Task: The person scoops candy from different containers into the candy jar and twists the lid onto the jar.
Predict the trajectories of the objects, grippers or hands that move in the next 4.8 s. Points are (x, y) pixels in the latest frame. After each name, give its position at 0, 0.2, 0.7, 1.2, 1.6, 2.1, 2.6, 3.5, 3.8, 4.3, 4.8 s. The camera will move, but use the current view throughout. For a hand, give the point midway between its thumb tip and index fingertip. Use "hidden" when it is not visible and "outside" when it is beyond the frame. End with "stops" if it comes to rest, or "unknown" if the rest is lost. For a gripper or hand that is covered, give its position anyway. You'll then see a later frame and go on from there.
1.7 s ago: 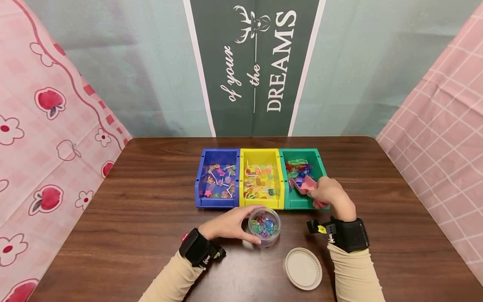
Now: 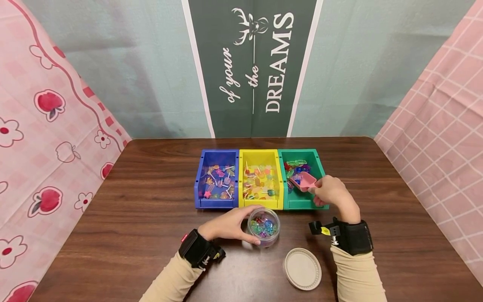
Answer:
pink plastic scoop: (307, 182) (307, 181) (305, 180) (305, 176) (307, 176) (307, 177) (308, 178) (306, 184) (304, 189) (295, 205) (292, 211)
right hand: (317, 195) (317, 194) (314, 191) (315, 187) (318, 187) (320, 191) (324, 191) (326, 196) (323, 201) (315, 214) (311, 221)

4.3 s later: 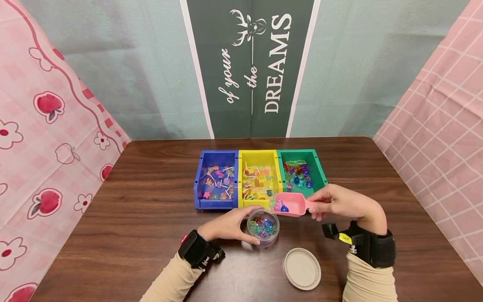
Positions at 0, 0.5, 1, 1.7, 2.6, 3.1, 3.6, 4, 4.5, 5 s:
pink plastic scoop: (294, 205) (291, 211) (289, 211) (289, 211) (305, 205) (311, 196) (310, 192) (305, 190) (301, 190) (299, 189)
right hand: (314, 214) (310, 221) (308, 218) (309, 217) (326, 212) (332, 205) (329, 199) (323, 198) (318, 197) (312, 197)

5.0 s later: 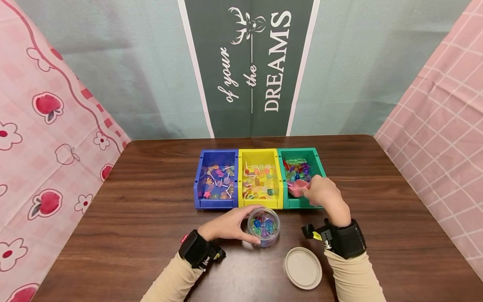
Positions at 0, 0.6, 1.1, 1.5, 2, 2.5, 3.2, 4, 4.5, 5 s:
pink plastic scoop: (299, 188) (297, 181) (297, 180) (298, 180) (301, 180) (304, 177) (306, 175) (310, 179) (311, 184) (308, 189)
right hand: (312, 197) (307, 194) (306, 194) (308, 194) (314, 189) (318, 186) (321, 186) (328, 189) (332, 195) (330, 199)

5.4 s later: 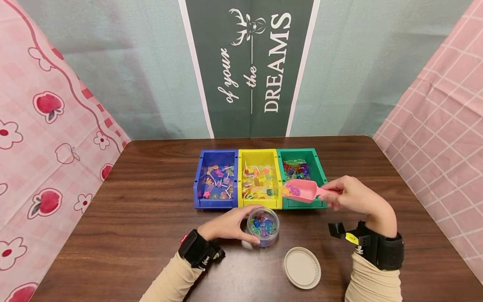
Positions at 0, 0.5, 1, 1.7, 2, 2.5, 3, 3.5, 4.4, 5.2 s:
pink plastic scoop: (305, 191) (298, 202) (291, 211) (288, 210) (288, 210) (289, 211) (294, 200) (306, 195) (309, 190) (308, 187)
right hand: (326, 203) (318, 211) (311, 218) (303, 214) (303, 214) (304, 214) (313, 204) (325, 200) (326, 193) (323, 194)

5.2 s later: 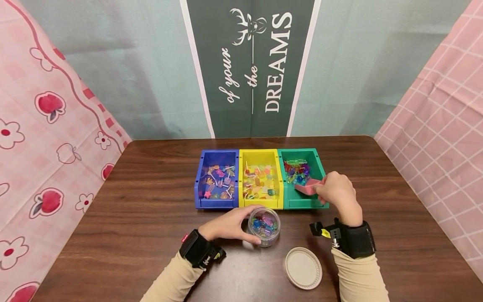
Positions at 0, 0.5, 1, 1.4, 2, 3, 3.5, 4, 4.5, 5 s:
pink plastic scoop: (309, 187) (307, 185) (305, 181) (303, 178) (303, 178) (304, 175) (305, 173) (307, 172) (309, 174) (312, 177)
right hand: (324, 194) (321, 194) (316, 193) (312, 191) (312, 192) (317, 184) (318, 183) (322, 183) (327, 186) (333, 190)

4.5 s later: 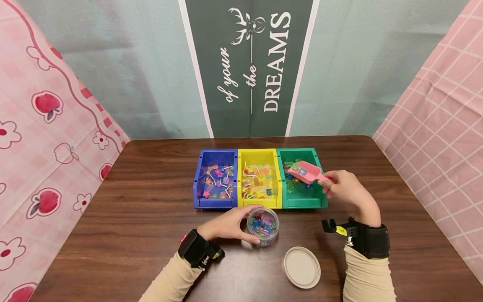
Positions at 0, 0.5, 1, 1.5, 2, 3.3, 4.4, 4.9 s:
pink plastic scoop: (308, 174) (311, 177) (305, 189) (298, 203) (290, 211) (291, 211) (312, 191) (309, 188)
right hand: (326, 185) (332, 190) (329, 201) (320, 211) (310, 219) (311, 215) (335, 197) (324, 193)

